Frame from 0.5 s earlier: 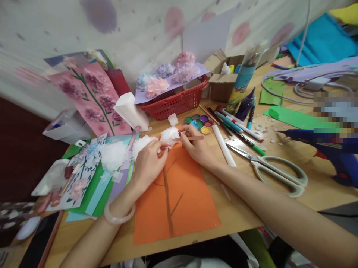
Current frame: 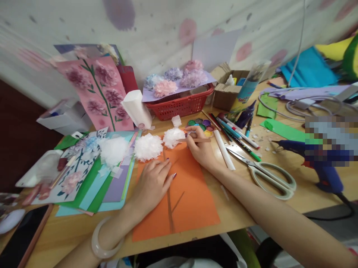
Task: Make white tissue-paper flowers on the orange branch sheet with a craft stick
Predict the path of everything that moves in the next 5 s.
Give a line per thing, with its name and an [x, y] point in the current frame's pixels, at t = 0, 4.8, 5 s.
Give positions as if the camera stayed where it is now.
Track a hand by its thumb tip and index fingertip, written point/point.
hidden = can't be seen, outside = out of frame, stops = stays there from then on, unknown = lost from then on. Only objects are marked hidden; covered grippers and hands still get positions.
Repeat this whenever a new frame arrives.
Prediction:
flat tan pointed craft stick: [197, 140] [206, 141] [205, 144]
left hand: [166, 174]/[167, 164] [106, 160]/[108, 163] [108, 159]/[108, 160]
right hand: [182, 135]/[180, 132] [190, 139]/[193, 137] [189, 140]/[191, 139]

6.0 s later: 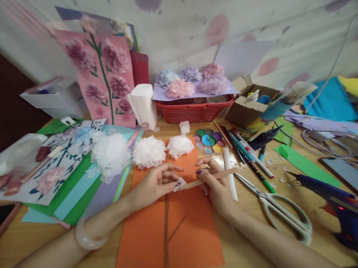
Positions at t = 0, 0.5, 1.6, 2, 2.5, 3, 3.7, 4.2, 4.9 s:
flat tan pointed craft stick: [210, 179] [209, 177] [210, 176] [216, 172] [205, 149] [200, 149] [200, 151] [194, 154] [198, 154]
small white tissue square: [180, 184] [180, 181] [177, 183] [178, 180] [182, 175] [173, 158] [174, 154] hidden hidden
left hand: [174, 187]/[175, 173] [176, 185]/[176, 173] [176, 184]/[177, 174] [175, 182]/[175, 172] [181, 175]/[174, 172] [169, 158]/[167, 156] [166, 150]/[167, 150] [158, 187]/[162, 180] [157, 191]/[161, 184]
right hand: [191, 173]/[191, 167] [197, 168]/[198, 165] [192, 170]/[191, 166] [201, 161]/[202, 158] [193, 146]/[193, 139] [188, 144]/[187, 138] [187, 146]/[186, 138] [183, 150]/[181, 141] [184, 149]/[183, 144]

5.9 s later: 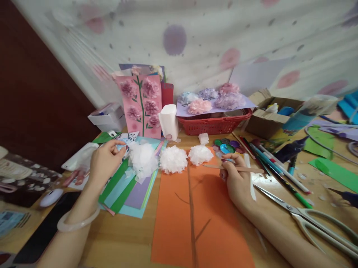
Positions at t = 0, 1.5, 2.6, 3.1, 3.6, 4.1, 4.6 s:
flat tan pointed craft stick: [234, 168] [222, 178] [227, 174] [222, 180] [220, 180] [230, 165] [233, 162]
small white tissue square: hidden [193, 183] [193, 179] [193, 182] [191, 182] [194, 175] [201, 166]
left hand: [118, 148]/[119, 148] [187, 181]/[190, 177] [190, 181]/[190, 173] [192, 184]/[194, 177] [191, 180]/[191, 176] [192, 173]/[186, 172] [198, 165]/[196, 161]
right hand: [217, 163]/[219, 159] [207, 172]/[207, 170] [213, 168]/[214, 165] [206, 174]/[205, 171] [205, 174]/[205, 172] [216, 159]/[215, 157] [220, 155]/[217, 154]

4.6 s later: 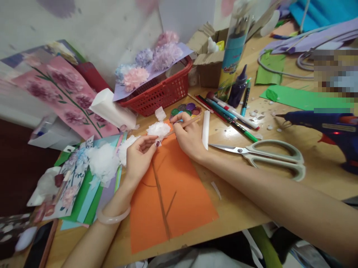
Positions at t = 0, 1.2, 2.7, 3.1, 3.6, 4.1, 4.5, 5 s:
flat tan pointed craft stick: [185, 124] [176, 134] [176, 137] [175, 138] [187, 126] [192, 119] [189, 121] [189, 123]
left hand: [153, 143]/[152, 139] [148, 141]/[150, 138] [145, 177]/[154, 167] [141, 180]/[156, 170] [162, 180]/[158, 164] [155, 183]/[158, 169] [111, 171]/[120, 167] [99, 167]/[101, 169]
right hand: [170, 124]/[166, 124] [158, 132]/[158, 131] [162, 135]/[161, 133] [159, 138]/[157, 135] [164, 128]/[167, 125] [171, 122]/[174, 118] [173, 124]/[177, 119] [172, 126]/[177, 123]

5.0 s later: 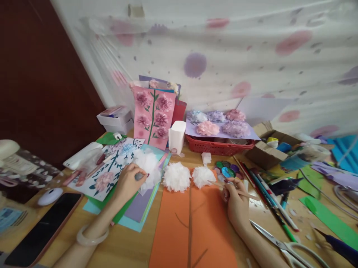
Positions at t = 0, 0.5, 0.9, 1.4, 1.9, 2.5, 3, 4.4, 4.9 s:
flat tan pointed craft stick: [237, 191] [229, 201] [228, 209] [224, 216] [225, 214] [224, 218] [225, 217] [225, 192] [223, 193]
small white tissue square: hidden [180, 194] [196, 207] [197, 215] [197, 217] [195, 219] [196, 216] [202, 187] [199, 186]
left hand: [139, 174]/[138, 176] [172, 189]/[170, 185] [190, 206]/[190, 200] [191, 214]/[193, 204] [193, 217]/[196, 207] [191, 218]/[195, 205] [193, 217]/[194, 205] [195, 184]/[195, 183] [193, 181]/[191, 180]
right hand: [220, 182]/[222, 182] [213, 191]/[214, 189] [211, 200]/[212, 196] [208, 203]/[209, 203] [210, 202]/[210, 204] [208, 205]/[209, 205] [209, 203]/[207, 205] [213, 179]/[211, 179] [212, 183]/[211, 181]

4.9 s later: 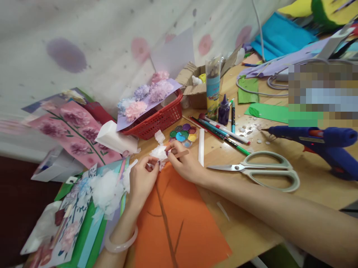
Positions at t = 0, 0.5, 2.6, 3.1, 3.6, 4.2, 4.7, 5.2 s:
flat tan pointed craft stick: [178, 155] [175, 159] [183, 161] [180, 162] [182, 160] stops
small white tissue square: hidden hidden hidden hidden hidden hidden [145, 189] [168, 181]
left hand: [151, 164]/[152, 164] [145, 176]/[148, 170] unknown
right hand: [163, 154]/[161, 153] [159, 157]/[159, 157] [167, 161]/[167, 158] [167, 161]/[167, 158] [168, 160]/[169, 156] [167, 160]/[169, 158] [169, 163]/[168, 157] [172, 166]/[169, 161]

